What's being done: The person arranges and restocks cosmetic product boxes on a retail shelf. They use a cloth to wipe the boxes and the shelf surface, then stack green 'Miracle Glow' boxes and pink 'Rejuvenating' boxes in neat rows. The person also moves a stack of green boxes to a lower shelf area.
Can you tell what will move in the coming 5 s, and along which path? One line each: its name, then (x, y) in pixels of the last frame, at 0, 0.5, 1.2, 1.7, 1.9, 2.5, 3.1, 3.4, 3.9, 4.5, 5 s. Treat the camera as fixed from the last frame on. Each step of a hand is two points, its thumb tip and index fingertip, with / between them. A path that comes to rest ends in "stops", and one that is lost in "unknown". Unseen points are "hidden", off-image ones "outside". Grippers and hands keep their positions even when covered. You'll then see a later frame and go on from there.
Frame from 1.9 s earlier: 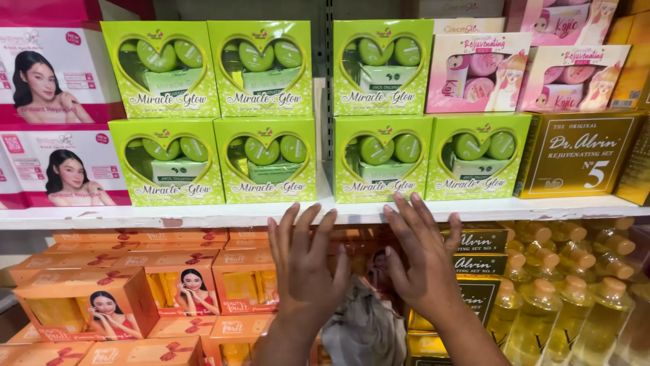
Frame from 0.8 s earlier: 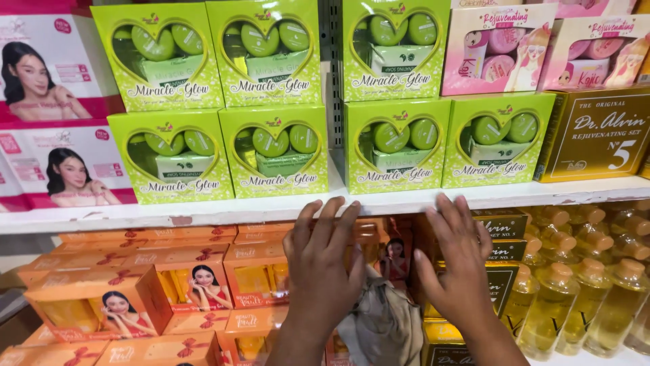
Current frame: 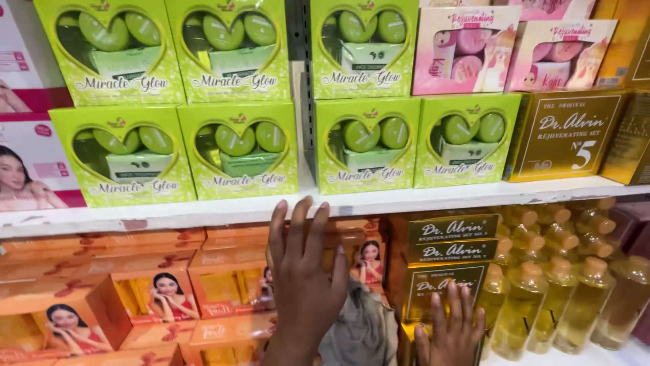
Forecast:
green Miracle Glow box: (366, 146) (366, 146) (366, 146) (332, 149) (331, 150) (464, 53) (449, 57) (453, 59) (459, 60) stops
left hand: (339, 250)/(325, 208) (424, 251)/(384, 230) (342, 209)/(332, 187) (308, 154)/(290, 116) (312, 161)/(295, 119) (414, 92)/(417, 24) (431, 95)/(411, 47) (437, 116)/(419, 56) (364, 127)/(311, 86) (359, 143)/(312, 121) (351, 146)/(308, 112)
right hand: (418, 324)/(437, 293) (417, 331)/(440, 303) (390, 184)/(423, 131) (347, 166)/(359, 97) (358, 156)/(366, 103) (466, 41)/outside (462, 57)/(491, 8) (451, 96)/(472, 42) (428, 97)/(454, 46) (388, 116)/(406, 66) (413, 121)/(481, 64)

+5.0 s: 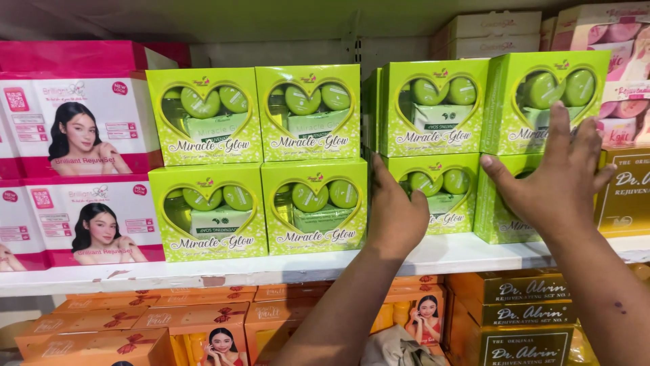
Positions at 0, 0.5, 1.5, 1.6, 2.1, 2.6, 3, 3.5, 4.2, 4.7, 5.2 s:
green Miracle Glow box: (548, 104) (544, 105) (483, 87) (427, 73) (181, 100) (196, 111) stops
green Miracle Glow box: (523, 198) (523, 198) (523, 198) (523, 198) (523, 198) (510, 195) (496, 198) (385, 81) (313, 106) stops
green Miracle Glow box: (435, 108) (435, 108) (435, 108) (435, 108) (435, 108) (435, 108) (435, 108) (435, 108) (435, 108) (430, 102) (475, 81)
left hand: (418, 191)/(369, 155) (415, 168)/(367, 144) (491, 166)/(388, 85) (485, 155)/(340, 59) (259, 129)/(138, 66) (262, 135)/(168, 88) (258, 134)/(167, 92) (256, 144)/(185, 97) (269, 141)/(200, 94) (372, 167)/(367, 114) (402, 171)/(380, 106)
right hand: (485, 164)/(563, 105) (514, 152)/(590, 103) (491, 136)/(567, 101) (454, 147)/(505, 99) (466, 181)/(522, 113) (475, 191)/(528, 131) (481, 202)/(566, 132) (377, 81)/(471, 15) (409, 117)/(453, 53) (414, 132)/(481, 64) (473, 130)/(580, 75)

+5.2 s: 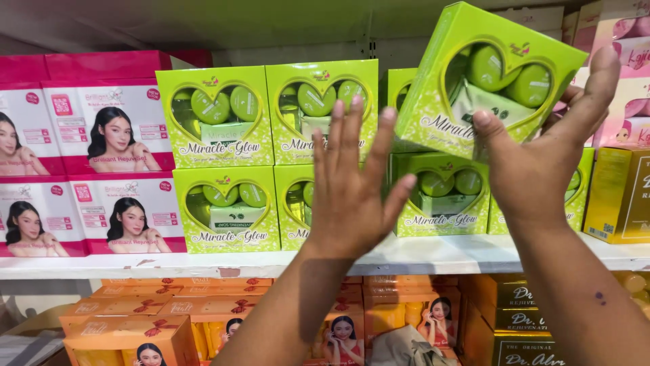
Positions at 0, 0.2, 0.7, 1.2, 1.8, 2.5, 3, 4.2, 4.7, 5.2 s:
green Miracle Glow box: (487, 86) (446, 104) (258, 37) (230, 50) (222, 57) stops
green Miracle Glow box: (442, 194) (442, 194) (442, 194) (442, 194) (436, 190) (409, 159) (205, 29) (229, 28) stops
left hand: (413, 175)/(391, 112) (433, 197)/(418, 120) (258, 67)/(217, 32) (226, 45)/(197, 23) (308, 67)/(298, 31) (385, 223)/(419, 141) (228, 120)/(176, 23) (229, 30)/(167, 21) (218, 24)/(170, 26) (223, 25)/(173, 28)
right hand: (488, 134)/(600, 78) (439, 138)/(564, 70) (437, 126)/(483, 61) (440, 134)/(465, 86) (417, 186)/(433, 135) (418, 173)/(451, 92) (367, 182)/(385, 103) (276, 112)/(263, 49) (275, 113)/(267, 58) (278, 132)/(270, 66)

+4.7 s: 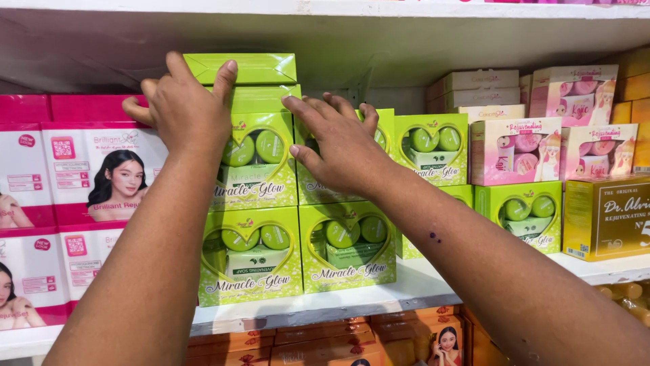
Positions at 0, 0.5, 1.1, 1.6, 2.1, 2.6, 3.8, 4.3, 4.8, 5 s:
pair of green Miracle Glow boxes: (431, 150) (431, 150) (431, 150) (431, 150) (423, 150) (427, 148) (467, 135) (474, 129) (500, 140) (505, 138)
left hand: (233, 67)/(181, 66) (237, 67)/(184, 68) (386, 98)/(360, 34) (456, 173)/(452, 132) (409, 152)/(351, 139) (416, 150)/(364, 150) (445, 161)/(421, 121) (450, 159)/(428, 119) (473, 180)/(474, 129) (491, 180)/(505, 134)
right hand: (294, 151)/(288, 99) (299, 169)/(293, 107) (422, 165)/(433, 109) (458, 193)/(473, 145) (461, 205)/(477, 154) (451, 219)/(453, 172) (513, 161)/(570, 111) (540, 102)/(575, 72) (541, 99)/(564, 74) (547, 96)/(569, 71)

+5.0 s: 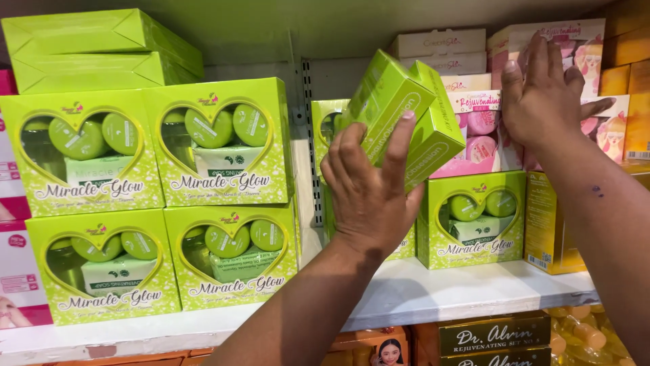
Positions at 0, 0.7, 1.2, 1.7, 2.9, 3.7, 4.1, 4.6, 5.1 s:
pair of green Miracle Glow boxes: (401, 122) (405, 102) (401, 98) (414, 78) (349, 42) (220, 16) (198, 31) (198, 33) (154, 56)
left hand: (418, 173)/(407, 117) (421, 163)/(417, 128) (412, 169)/(410, 127) (422, 196)/(364, 117) (312, 132)/(256, 27) (260, 83)/outside (236, 68)/outside (232, 76)/(162, 3) (376, 177)/(372, 132)
right hand: (510, 66)/(541, 34) (514, 62)/(553, 24) (524, 61)/(572, 15) (475, 87)/(456, 55) (419, 12)/(397, 33) outside outside/(351, 6) (299, 9)/(278, 20) (404, 236)/(443, 166)

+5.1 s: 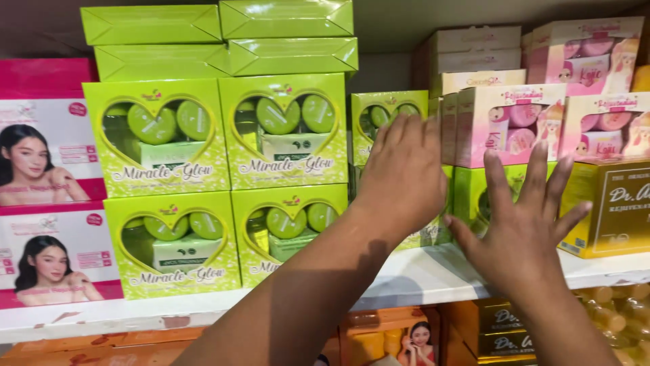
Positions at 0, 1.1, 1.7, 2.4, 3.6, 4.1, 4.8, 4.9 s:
pair of green Miracle Glow boxes: (418, 213) (395, 218) (400, 243) (453, 253) outside outside outside outside
left hand: (433, 167)/(429, 124) (397, 224)/(378, 204) (416, 231)/(403, 225) (449, 276)/(456, 188) outside outside outside outside
right hand: (451, 223)/(491, 158) (439, 250)/(488, 181) (453, 205)/(474, 154) (483, 294)/(545, 194) outside outside outside outside

